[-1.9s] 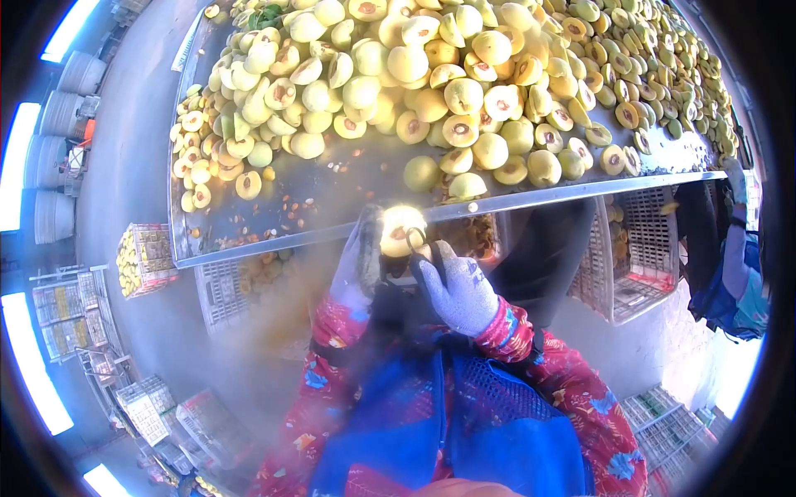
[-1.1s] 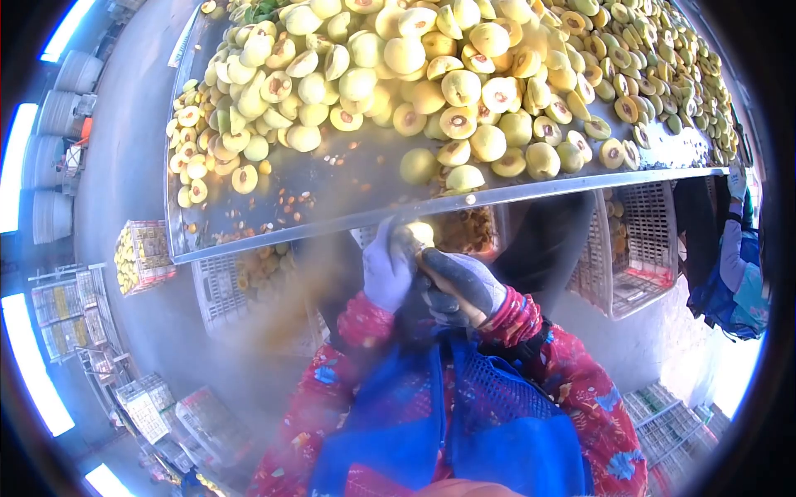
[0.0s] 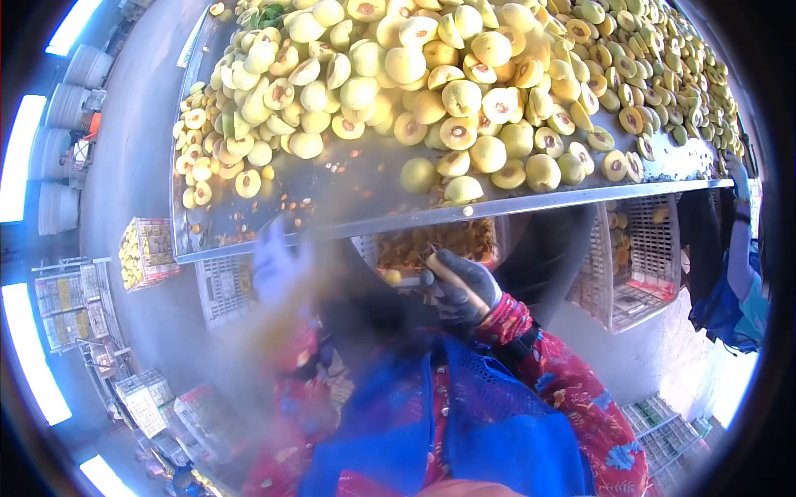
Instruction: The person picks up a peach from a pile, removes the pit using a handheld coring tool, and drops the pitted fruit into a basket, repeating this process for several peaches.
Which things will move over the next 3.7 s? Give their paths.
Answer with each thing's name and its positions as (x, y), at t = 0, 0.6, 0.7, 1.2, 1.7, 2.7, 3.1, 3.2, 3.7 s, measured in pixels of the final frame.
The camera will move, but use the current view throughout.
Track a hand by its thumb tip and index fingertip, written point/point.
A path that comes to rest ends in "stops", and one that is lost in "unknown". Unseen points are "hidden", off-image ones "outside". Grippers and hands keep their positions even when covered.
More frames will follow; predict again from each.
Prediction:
wooden-handled coring tool: (450, 278) (458, 266) (472, 268) (511, 270) (461, 251) (446, 293) (440, 275) (442, 281) (463, 287)
yellow peach half: (463, 190) (463, 190) (463, 190) (481, 184) (431, 217) (428, 236) (427, 246) (429, 249) (412, 247)
greenish-yellow peach half: (418, 174) (456, 182) (458, 179) (450, 183) (441, 187) stops
left hand: (313, 236)/(285, 219) (432, 186)/(418, 158) (454, 187)/(441, 150) (478, 189)/(471, 155) (419, 227)/(415, 194) (430, 243)/(421, 206) (425, 243)/(422, 224) (419, 239)/(424, 225) (381, 228)/(398, 220)
right hand: (448, 251)/(434, 279) (449, 240)/(434, 241) (464, 247)/(447, 246) (514, 246)/(497, 259) (459, 277)/(452, 253) (438, 264)/(429, 273) (431, 293)/(428, 269) (427, 291)/(429, 275) (461, 258)/(450, 288)

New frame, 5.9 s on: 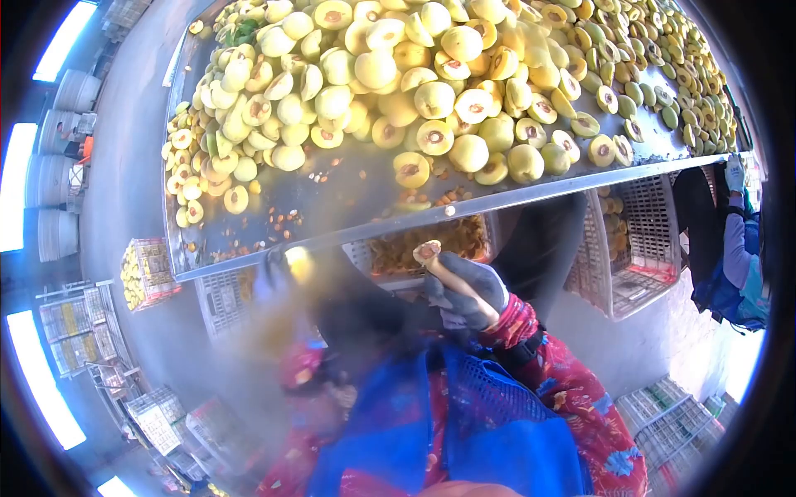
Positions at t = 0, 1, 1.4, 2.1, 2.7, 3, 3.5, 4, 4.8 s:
wooden-handled coring tool: (450, 277) (426, 250) (424, 261) (441, 302) (443, 306) (449, 298) (442, 291) (454, 282) (434, 283)
yellow peach half: (412, 169) (399, 229) (405, 242) (417, 249) (421, 256) (420, 256) (421, 260) (365, 277) hidden
yellow peach half: (289, 157) (289, 157) (289, 157) (289, 157) (289, 157) (289, 157) (289, 157) (289, 157) (336, 197)
left hand: (292, 256)/(280, 249) (367, 204)/(399, 207) (388, 224)/(403, 218) (400, 243)/(402, 229) (410, 248)/(414, 239) (411, 248)/(415, 240) (414, 252)/(424, 246) (347, 260)/(356, 251) (321, 196)/(327, 197)
right hand: (449, 255)/(422, 273) (423, 269)/(424, 246) (415, 270)/(428, 261) (422, 280)/(418, 291) (427, 270)/(417, 291) (435, 265)/(424, 291) (436, 267)/(429, 297) (455, 258)/(426, 262) (425, 270)/(418, 276)

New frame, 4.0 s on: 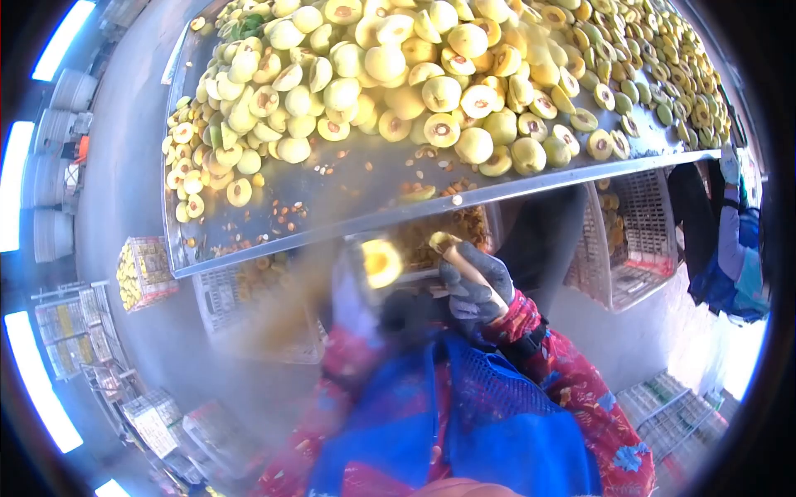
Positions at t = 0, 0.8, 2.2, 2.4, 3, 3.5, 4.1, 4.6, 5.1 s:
wooden-handled coring tool: (465, 267) (446, 268) (442, 297) (426, 276) (451, 261) (442, 251) (413, 259) (421, 265) (417, 270)
yellow peach half: (294, 149) (345, 187) (420, 249) (419, 256) hidden hidden hidden hidden hidden
yellow peach half: hidden hidden hidden hidden hidden (327, 160) (396, 240) (407, 241) (402, 250)
left hand: (358, 246)/(365, 240) (328, 187)/(333, 189) (404, 232)/(421, 234) (410, 237)/(423, 242) (253, 258)/(232, 247) (317, 147)/(329, 141) (371, 223)/(386, 217) (384, 232)/(389, 223) (375, 236)/(389, 230)
right hand: (466, 244)/(438, 247) (438, 255)/(430, 262) (420, 282)/(422, 283) (423, 283)/(435, 271) (435, 248)/(432, 261) (438, 258)/(432, 255) (409, 273)/(422, 259) (415, 280)/(419, 277) (410, 281)/(421, 272)

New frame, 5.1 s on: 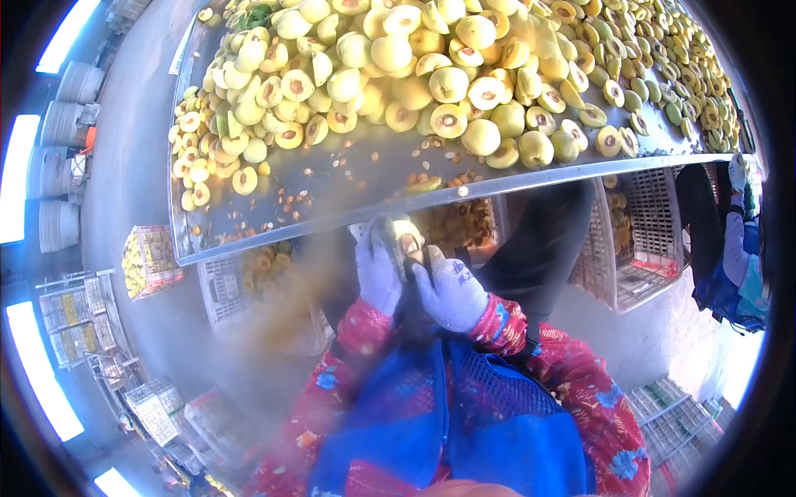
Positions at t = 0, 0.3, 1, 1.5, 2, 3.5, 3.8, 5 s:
wooden-handled coring tool: (420, 261) (427, 283) (423, 258) (432, 292) (441, 281) (438, 287) (419, 284) (461, 263)
yellow peach half: (342, 119) (342, 119) (342, 119) (342, 119) (342, 119) (352, 166) (386, 240) hidden
left hand: (379, 225)/(393, 220) (386, 236)/(388, 223) (375, 228)/(392, 209) (403, 235)/(406, 215) (402, 228)/(420, 224) (353, 161)/(340, 138) (372, 225)/(389, 213) (281, 241)/(265, 234)
right hand: (413, 272)/(424, 263) (409, 275)/(418, 275) (420, 269)/(427, 262) (417, 263)/(411, 280) (427, 258)/(419, 284) (429, 280)/(421, 292) (419, 303)/(431, 283) (459, 237)/(450, 269)

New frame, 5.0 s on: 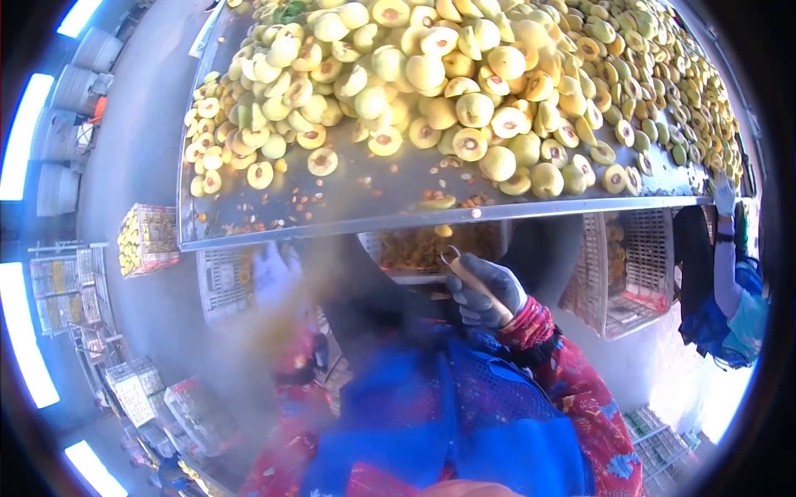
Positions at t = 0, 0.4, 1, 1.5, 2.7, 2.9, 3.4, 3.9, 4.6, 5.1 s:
wooden-handled coring tool: (471, 281) (452, 286) (432, 271) (444, 305) (480, 290) (467, 281) (451, 256) (443, 264) (437, 281) (455, 303)
yellow peach half: (322, 162) (346, 169) (415, 260) (428, 258) (283, 261) hidden hidden hidden hidden hidden
yellow peach half: (384, 140) (384, 140) (384, 140) (384, 140) (384, 140) (384, 140) (399, 200) (426, 246) (426, 253) (435, 249)
left hand: (296, 241)/(280, 231) (349, 168)/(332, 157) (395, 232)/(417, 238) (407, 244)/(415, 239) (283, 252)/(272, 240) (356, 159)/(342, 162) (381, 192)/(397, 188) (426, 251)/(421, 218) (415, 244)/(425, 235) (422, 242)/(429, 232)
right hand: (471, 257)/(461, 285) (447, 270)/(439, 290) (426, 286)/(437, 275) (430, 294)/(429, 287) (477, 262)/(467, 289) (470, 255)/(458, 284) (447, 281)/(443, 267) (440, 279)/(440, 271) (429, 284)/(429, 271) (439, 287)/(433, 298)

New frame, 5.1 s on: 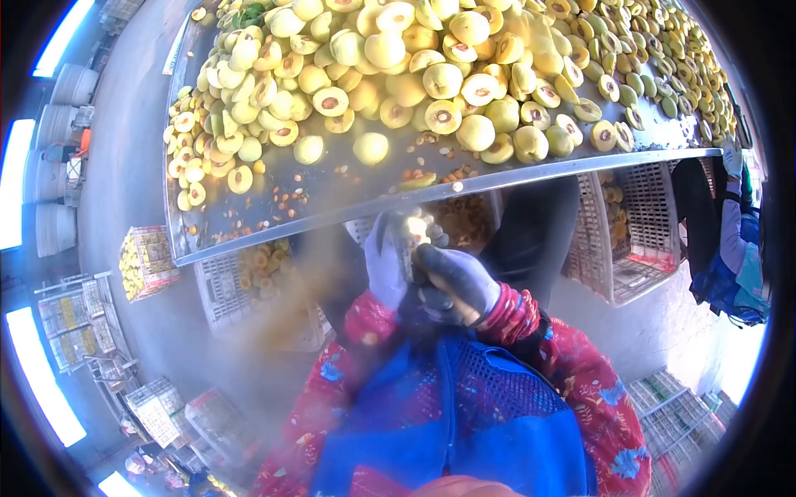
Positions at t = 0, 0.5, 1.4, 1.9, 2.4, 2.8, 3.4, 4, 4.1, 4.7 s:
wooden-handled coring tool: (442, 285) (459, 261) (433, 241) (440, 283) (455, 274) (454, 268) (430, 255) (445, 262) (449, 261) (411, 245)
yellow peach half: (417, 230) (322, 253) hidden hidden hidden hidden hidden hidden hidden hidden
yellow peach half: (371, 148) (371, 148) (407, 217) (417, 231) (431, 238) (431, 232) (416, 235) hidden hidden hidden
yellow peach half: (308, 149) (308, 149) (308, 149) (308, 149) (308, 149) (308, 149) (308, 149) (302, 150) (308, 149) (380, 223)
left hand: (400, 224)/(408, 212) (301, 239)/(296, 232) (390, 228)/(369, 190) (402, 225)/(390, 202) (411, 223)/(430, 219) (420, 222)/(429, 212) (400, 220)/(409, 217) (305, 169)/(288, 143) (320, 161)/(303, 132) (343, 208)/(369, 196)
right hand: (422, 269)/(417, 281) (454, 230)/(424, 242) (433, 255)/(440, 244) (420, 279)/(425, 264) (447, 246)/(440, 271) (448, 242)/(437, 260) (420, 263)/(431, 254) (434, 241)/(430, 263) (437, 242)/(433, 266) (412, 263)/(418, 240)

